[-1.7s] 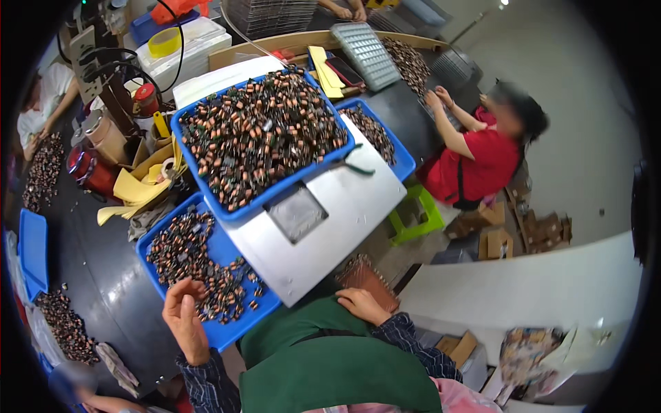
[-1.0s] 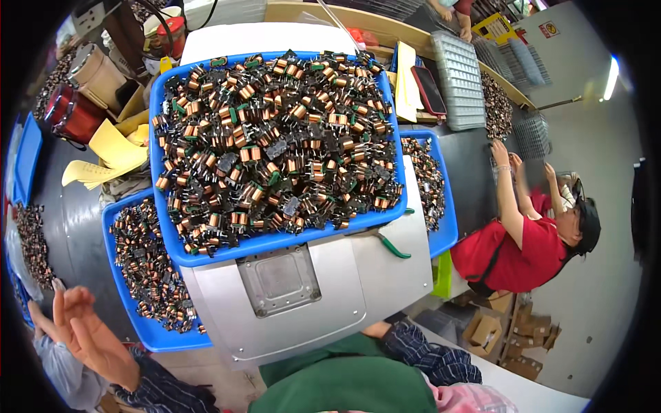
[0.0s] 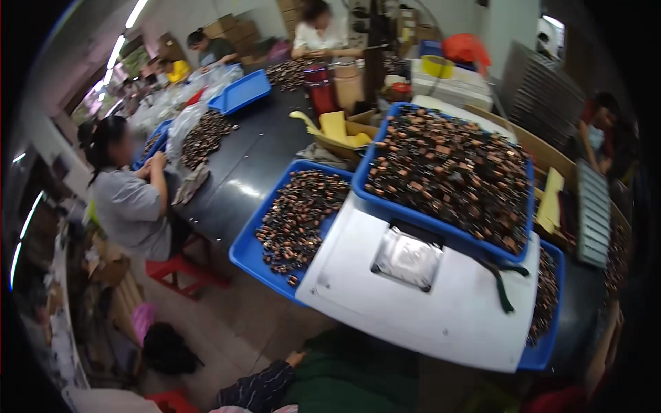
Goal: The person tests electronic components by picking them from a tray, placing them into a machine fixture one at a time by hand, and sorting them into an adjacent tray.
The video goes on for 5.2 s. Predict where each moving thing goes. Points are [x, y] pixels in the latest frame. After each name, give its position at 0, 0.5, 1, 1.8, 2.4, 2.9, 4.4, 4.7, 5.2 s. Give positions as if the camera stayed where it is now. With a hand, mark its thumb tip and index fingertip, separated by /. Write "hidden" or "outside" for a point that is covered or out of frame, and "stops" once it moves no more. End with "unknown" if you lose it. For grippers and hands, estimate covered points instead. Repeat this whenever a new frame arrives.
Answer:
small copper coil component: hidden hidden hidden hidden hidden hidden [408, 221] [417, 259] hidden
small copper coil component: hidden hidden hidden hidden hidden hidden [481, 232] [449, 241] [442, 246]
left hand: [313, 355]/[310, 351] [317, 369]/[315, 361] [332, 332]/[330, 328] [392, 207]/[400, 195] [413, 217]/[425, 208] [411, 231]/[418, 223] [407, 226]/[414, 211] [413, 260]/[425, 253] [417, 262]/[426, 259]
right hand: [400, 387]/[402, 385] [404, 384]/[405, 384] [420, 383]/[424, 379] [503, 279]/[502, 259] [570, 370]/[557, 363] [500, 223]/[501, 217] [485, 232]/[487, 216] [451, 250]/[448, 233] [444, 255]/[443, 237]

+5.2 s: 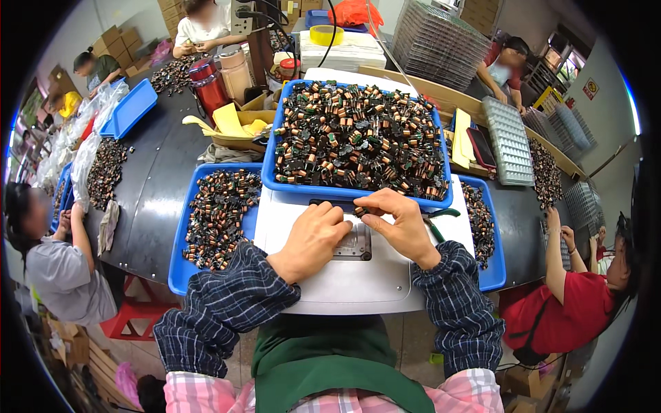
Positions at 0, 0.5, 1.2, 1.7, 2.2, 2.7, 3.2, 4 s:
small copper coil component: [360, 211] [340, 229] [339, 231] hidden hidden hidden hidden hidden
small copper coil component: hidden hidden hidden hidden hidden [425, 183] [414, 203] [347, 228]
left hand: [339, 232]/[347, 227] [231, 218]/[231, 207] [318, 168]/[315, 153] [315, 168]/[321, 153] [311, 173]/[316, 158] [339, 229]/[346, 220] [352, 230]/[352, 228] [252, 215]/[252, 211]
right hand: [365, 218]/[359, 202] [347, 232]/[338, 222] [345, 231]/[337, 224] [343, 232]/[334, 227] [405, 185]/[405, 172] [405, 180]/[409, 171] [409, 177]/[402, 177] [350, 226]/[344, 222]

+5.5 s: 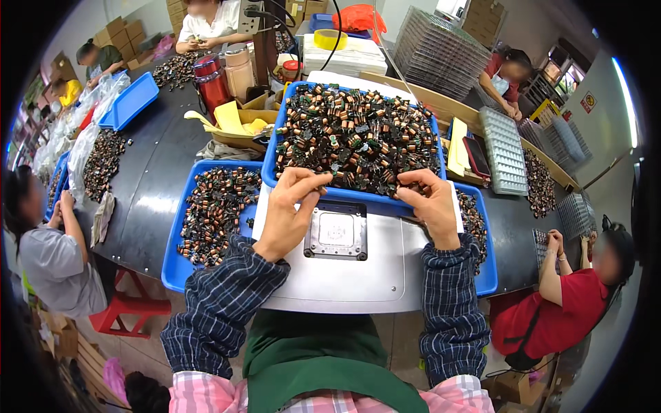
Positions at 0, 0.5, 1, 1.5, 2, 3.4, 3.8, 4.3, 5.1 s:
small copper coil component: [321, 190] [330, 217] [341, 230] hidden hidden hidden hidden hidden hidden
small copper coil component: [399, 192] [367, 207] [353, 210] [333, 228] [398, 206] hidden hidden hidden hidden
small copper coil component: hidden hidden hidden hidden [387, 191] [356, 205] [348, 214] [331, 229] hidden
left hand: [315, 194]/[326, 177] [322, 222]/[333, 213] [335, 233]/[340, 227] [239, 198]/[240, 186] [298, 190]/[301, 172] [331, 233]/[343, 225] [321, 227]/[332, 214] [268, 187]/[269, 168] [338, 185]/[341, 175]
right hand: [402, 192]/[400, 178] [374, 199]/[369, 190] [355, 215]/[352, 202] [339, 228]/[333, 219] [386, 182]/[380, 180] [363, 200]/[357, 194] [355, 219]/[345, 207] [341, 231]/[330, 225] [384, 165]/[386, 148]

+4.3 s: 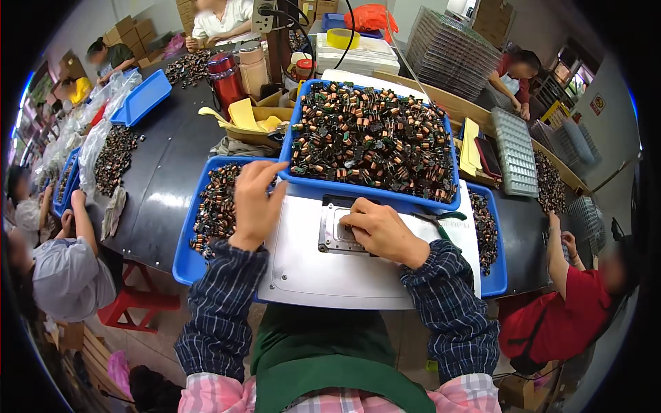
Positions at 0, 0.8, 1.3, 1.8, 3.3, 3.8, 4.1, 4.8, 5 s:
small copper coil component: hidden hidden [394, 176] [371, 198] [348, 226] hidden hidden hidden hidden
small copper coil component: hidden hidden hidden hidden hidden hidden hidden [420, 177] [383, 198]
left hand: [284, 184]/[285, 165] [353, 183]/[357, 174] [339, 206]/[345, 195] [347, 229]/[357, 223] [266, 187]/[265, 173] [311, 169]/[313, 158] [308, 163]/[310, 159] [342, 226]/[353, 217] [345, 231]/[358, 224]
right hand: [356, 229]/[345, 223] [399, 165]/[401, 147] [397, 171]/[395, 169] [377, 198]/[372, 191] [354, 225]/[350, 219] [480, 185]/[479, 182] [479, 196]/[486, 189] [424, 172]/[421, 159] [387, 197]/[382, 179]

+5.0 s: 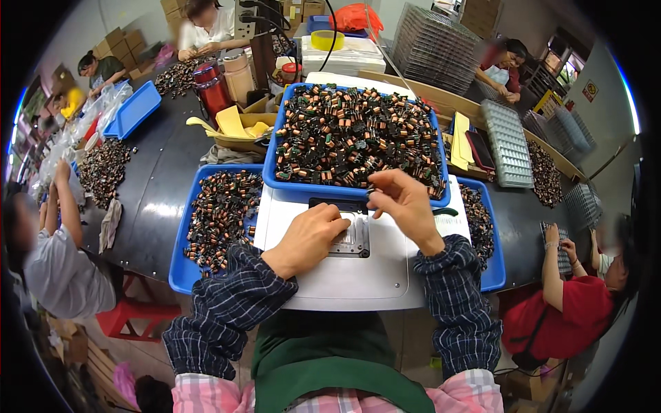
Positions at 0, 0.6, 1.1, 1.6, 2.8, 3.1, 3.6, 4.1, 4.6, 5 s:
small copper coil component: [370, 196] [332, 227] [381, 187] hidden hidden hidden hidden hidden hidden hidden
small copper coil component: hidden hidden hidden [327, 180] [257, 200] hidden hidden hidden hidden hidden
small copper coil component: hidden hidden hidden [367, 171] [339, 224] [342, 227] [346, 224] hidden hidden hidden
left hand: [334, 231]/[346, 224] [237, 212]/[237, 197] [304, 181]/[307, 167] [320, 194]/[324, 180] [257, 208]/[258, 196] [232, 236]/[231, 229] [238, 235]/[235, 227] [237, 223]/[229, 210] [355, 178]/[356, 154] [348, 178]/[353, 160]
right hand: [373, 195]/[368, 178] [337, 228]/[332, 221] [381, 176]/[375, 171] [373, 169]/[369, 161] [347, 227]/[339, 220] stops

